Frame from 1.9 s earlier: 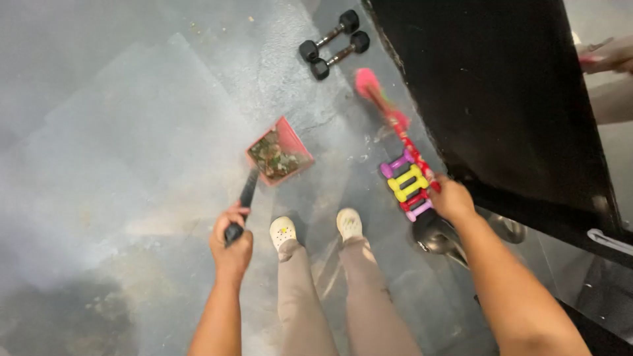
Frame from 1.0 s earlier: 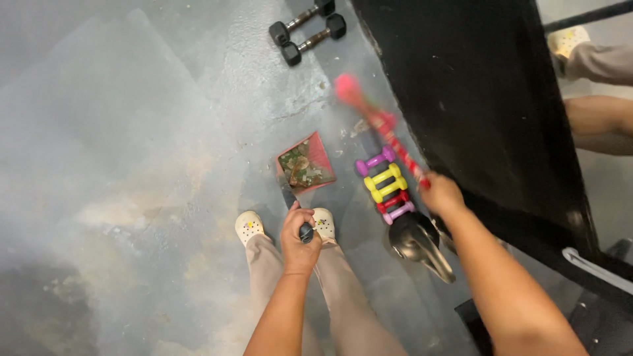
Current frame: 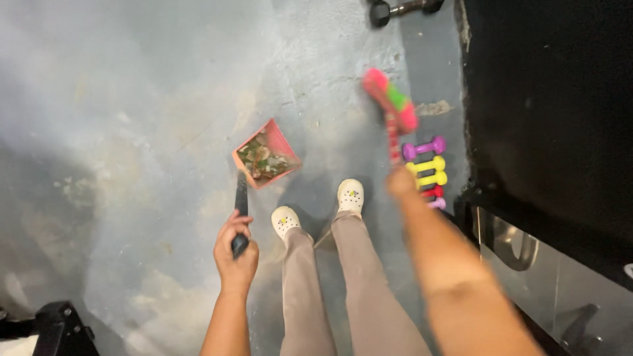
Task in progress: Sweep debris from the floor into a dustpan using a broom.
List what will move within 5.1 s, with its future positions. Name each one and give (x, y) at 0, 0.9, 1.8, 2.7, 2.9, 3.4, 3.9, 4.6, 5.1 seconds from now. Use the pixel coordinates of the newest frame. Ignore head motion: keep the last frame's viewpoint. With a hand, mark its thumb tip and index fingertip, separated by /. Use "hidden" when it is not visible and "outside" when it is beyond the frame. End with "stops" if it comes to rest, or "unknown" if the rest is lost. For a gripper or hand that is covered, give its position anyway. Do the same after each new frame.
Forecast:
pink and green broom with red handle: (391, 103) (293, 141) (224, 100) (213, 146) (259, 93) (161, 167) (193, 149) (241, 164) (282, 145)
pink dustpan with long black handle: (266, 155) (221, 171) (181, 175) (171, 199) (152, 218) (116, 274) (116, 287) (159, 289) (207, 255)
left hand: (246, 240)/(246, 235) (230, 214)/(228, 212) (194, 232)/(187, 227) (170, 265)/(162, 258) (146, 326)/(130, 325) (126, 349)/(114, 349) (132, 342)/(121, 341) outside (209, 319)/(206, 317)
right hand: (392, 176)/(395, 175) (323, 221)/(328, 207) (289, 164)/(289, 158) (311, 203)/(312, 187) (341, 157)/(343, 153) (234, 217)/(237, 210) (259, 218)/(265, 201) (342, 247)/(349, 236) (324, 209)/(330, 206)

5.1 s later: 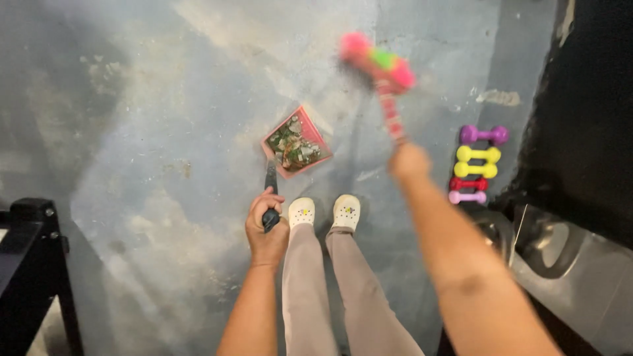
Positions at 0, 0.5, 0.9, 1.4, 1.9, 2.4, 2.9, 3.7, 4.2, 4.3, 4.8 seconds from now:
pink and green broom with red handle: (378, 65) (397, 92) (309, 127) (392, 96) (258, 135) (250, 162) (447, 118) (462, 205) (393, 174) (406, 175) (472, 3)
pink dustpan with long black handle: (296, 142) (298, 147) (291, 158) (234, 182) (227, 182) (231, 193) (354, 167) (414, 178) (375, 199) (376, 214) (251, 239)
left hand: (276, 217)/(277, 212) (282, 214)/(285, 211) (298, 230)/(296, 224) (190, 270)/(187, 268) (199, 263)/(196, 261) (201, 266)/(201, 266) (281, 246)/(283, 243) (394, 239)/(401, 237) (334, 240)/(337, 235) (311, 253)/(315, 249) outside
right hand: (401, 149)/(404, 149) (435, 195)/(444, 180) (354, 224)/(359, 208) (408, 170)/(416, 168) (326, 241)/(331, 228) (294, 255)/(300, 244) (448, 228)/(460, 216) (436, 273)/(438, 274) (404, 277)/(404, 277) (433, 302)/(430, 298) (565, 232)/(546, 222)

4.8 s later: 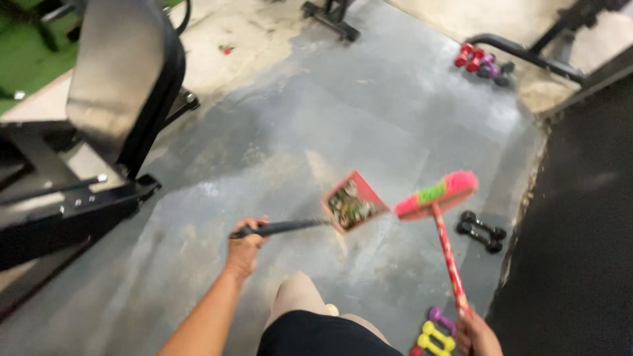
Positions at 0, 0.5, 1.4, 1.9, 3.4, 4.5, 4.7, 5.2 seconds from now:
pink and green broom with red handle: (436, 197) (350, 120) (329, 37) (366, 69) (355, 29) (302, 2) (287, 6) (277, 2)
pink dustpan with long black handle: (352, 204) (298, 96) (280, 3) (288, 8) outside outside outside outside
left hand: (264, 237)/(254, 229) (207, 197)/(190, 186) (258, 18)/(254, 17) (272, 19)/(269, 15) outside outside outside outside
right hand: (462, 313)/(456, 310) (397, 192)/(398, 195) (348, 69)/(350, 71) (371, 91)/(371, 91) (351, 43)/(357, 49) (310, 23)/(313, 24) (315, 14)/(319, 14) (298, 15)/(299, 19)

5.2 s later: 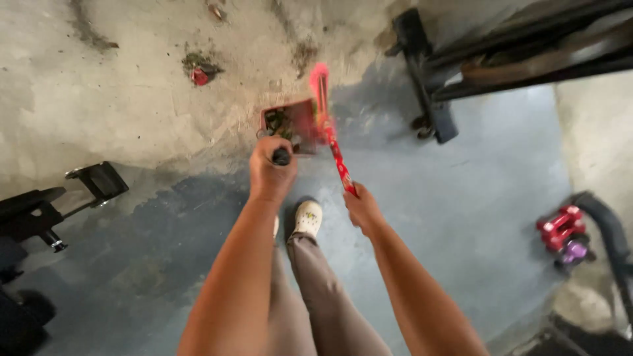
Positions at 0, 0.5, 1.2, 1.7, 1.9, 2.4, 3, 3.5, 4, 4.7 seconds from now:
pink and green broom with red handle: (322, 105) (372, 141) (279, 96) (306, 137) (253, 73) (366, 117) outside (343, 21) outside outside
pink dustpan with long black handle: (290, 127) (269, 119) (182, 72) (169, 58) (170, 52) outside outside outside outside outside
left hand: (289, 151)/(288, 149) (244, 162)/(237, 159) (183, 105)/(180, 99) (183, 97)/(179, 91) (178, 89)/(172, 81) (130, 34)/(119, 21) outside outside outside outside
right hand: (345, 193)/(344, 192) (415, 241)/(414, 245) (281, 167)/(284, 169) (309, 195)/(311, 201) (266, 154)/(267, 159) (384, 187)/(384, 188) (304, 84)/(305, 87) (351, 80)/(355, 82) (358, 102)/(360, 97) (240, 39)/(241, 44)

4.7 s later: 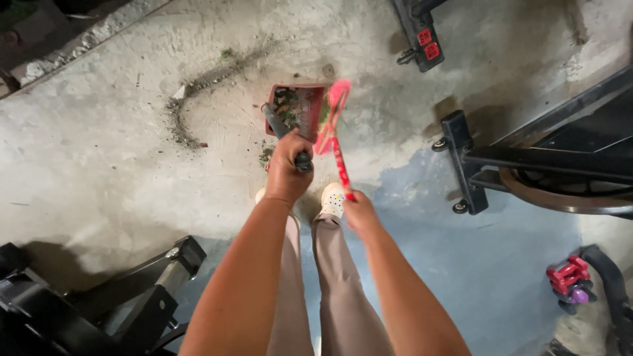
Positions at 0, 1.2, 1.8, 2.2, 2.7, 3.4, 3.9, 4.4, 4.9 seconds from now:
pink and green broom with red handle: (332, 118) (432, 95) (411, 43) outside outside outside (350, 84) (402, 149) (417, 156)
pink dustpan with long black handle: (295, 112) (377, 74) outside hidden outside outside outside outside outside
left hand: (306, 155)/(307, 153) (168, 106)/(135, 89) outside unknown
right hand: (343, 198)/(342, 199) (466, 200)/(470, 204) (421, 134)/(421, 155) (400, 82)/(399, 103) (374, 39)/(375, 52) outside (237, 15)/(234, 35) (326, 102)/(327, 121) (355, 110)/(358, 121)

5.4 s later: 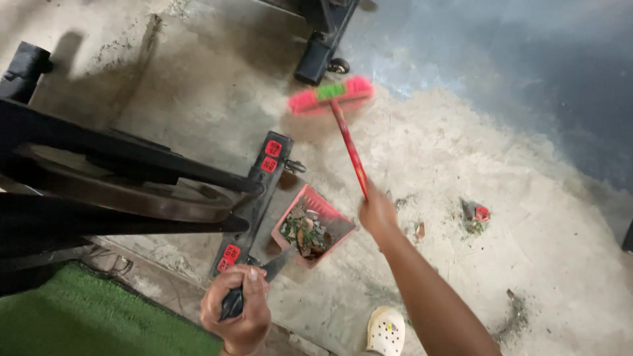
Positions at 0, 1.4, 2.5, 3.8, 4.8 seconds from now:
pink and green broom with red handle: (331, 96) (366, 252) (501, 229) (523, 219) (480, 259)
pink dustpan with long black handle: (313, 227) outside (490, 355) (467, 348) outside
left hand: (251, 265)/(250, 276) outside outside outside outside
right hand: (365, 199)/(369, 174) outside outside/(519, 335) (556, 348)/(564, 322) (492, 352)/(490, 346)

